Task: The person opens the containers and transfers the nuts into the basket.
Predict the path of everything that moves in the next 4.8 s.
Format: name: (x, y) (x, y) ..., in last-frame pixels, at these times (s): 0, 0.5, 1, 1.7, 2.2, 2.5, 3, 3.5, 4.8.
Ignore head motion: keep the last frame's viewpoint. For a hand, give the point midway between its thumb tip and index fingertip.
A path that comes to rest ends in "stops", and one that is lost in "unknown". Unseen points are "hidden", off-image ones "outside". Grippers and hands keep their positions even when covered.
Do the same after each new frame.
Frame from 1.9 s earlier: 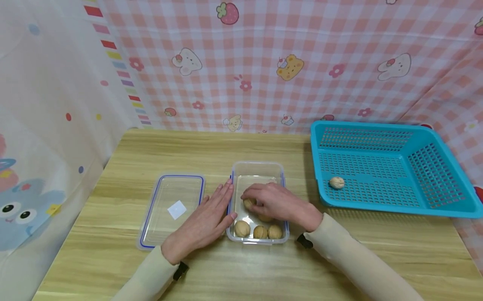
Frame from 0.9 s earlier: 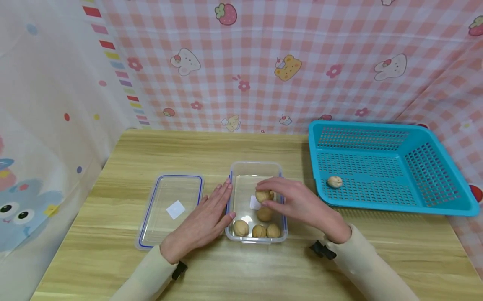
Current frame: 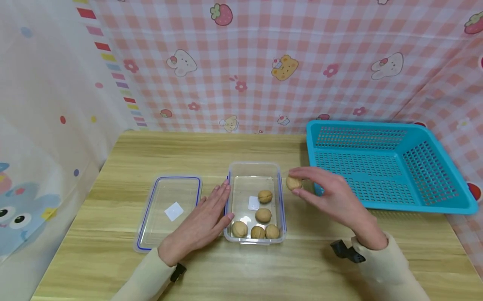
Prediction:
light brown walnut: (294, 182) (320, 174) (342, 169) (353, 170) (354, 172) (353, 174) (350, 175) (347, 179) (347, 183)
right hand: (289, 183) (314, 175) (335, 169) (344, 167) (345, 169) (343, 170) (340, 172) (337, 175) (346, 169)

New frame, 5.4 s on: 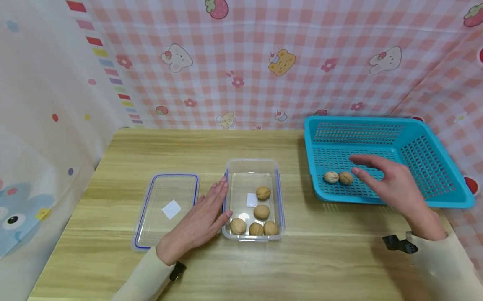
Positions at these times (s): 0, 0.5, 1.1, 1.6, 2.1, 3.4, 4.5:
right hand: (345, 164) (334, 168) (300, 178) (272, 187) (259, 188) (254, 189) (255, 195)

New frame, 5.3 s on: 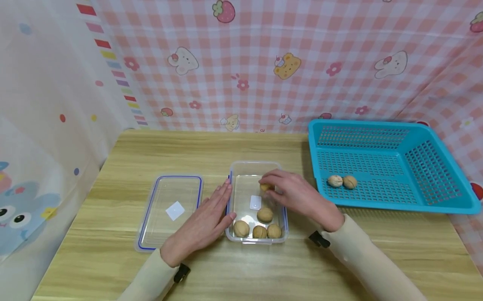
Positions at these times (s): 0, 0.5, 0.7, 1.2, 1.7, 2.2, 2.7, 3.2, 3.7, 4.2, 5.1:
golden brown walnut: (266, 187) (270, 185) (275, 183) (296, 177) (320, 171) (342, 166) (360, 164) (371, 166) (373, 170) (370, 174) (365, 180)
right hand: (261, 187) (265, 185) (269, 184) (290, 179) (313, 173) (334, 168) (350, 164) (361, 165) (361, 169) (358, 171) (354, 175)

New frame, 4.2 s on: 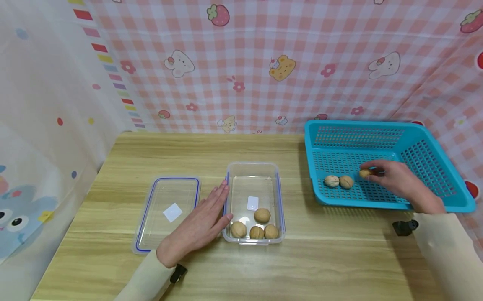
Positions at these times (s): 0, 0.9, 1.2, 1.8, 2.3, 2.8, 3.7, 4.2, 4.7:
right hand: (355, 171) (351, 175) (350, 176) (358, 170) (356, 165) (338, 166) (283, 185) (257, 201) (240, 212)

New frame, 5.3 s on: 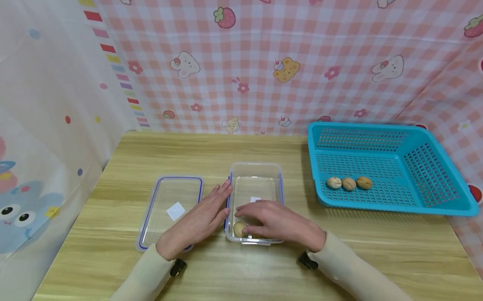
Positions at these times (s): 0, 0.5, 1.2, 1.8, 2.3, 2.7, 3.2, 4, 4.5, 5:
pale round walnut: (240, 229) (240, 228) (241, 228) (249, 220) (261, 210) (281, 197) (310, 184) (351, 171) (371, 169) (383, 168)
right hand: (237, 220) (236, 224) (235, 225) (242, 217) (256, 209) (276, 196) (305, 184) (346, 171) (363, 166) (375, 165)

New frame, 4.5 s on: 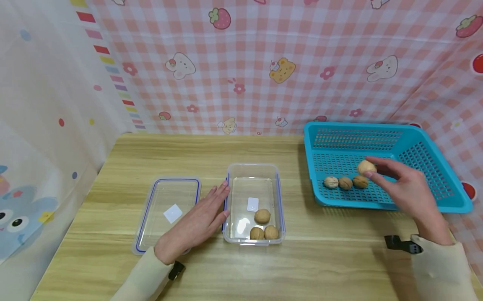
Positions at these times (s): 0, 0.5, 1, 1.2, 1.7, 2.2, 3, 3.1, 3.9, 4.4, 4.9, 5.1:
pale round walnut: (367, 168) (379, 167) (383, 170) (383, 172) (381, 176) (377, 179) stops
right hand: (359, 165) (371, 164) (373, 166) (372, 168) (370, 171) (366, 175) (368, 175) (370, 174) (377, 167) (356, 174) (321, 182) (303, 188)

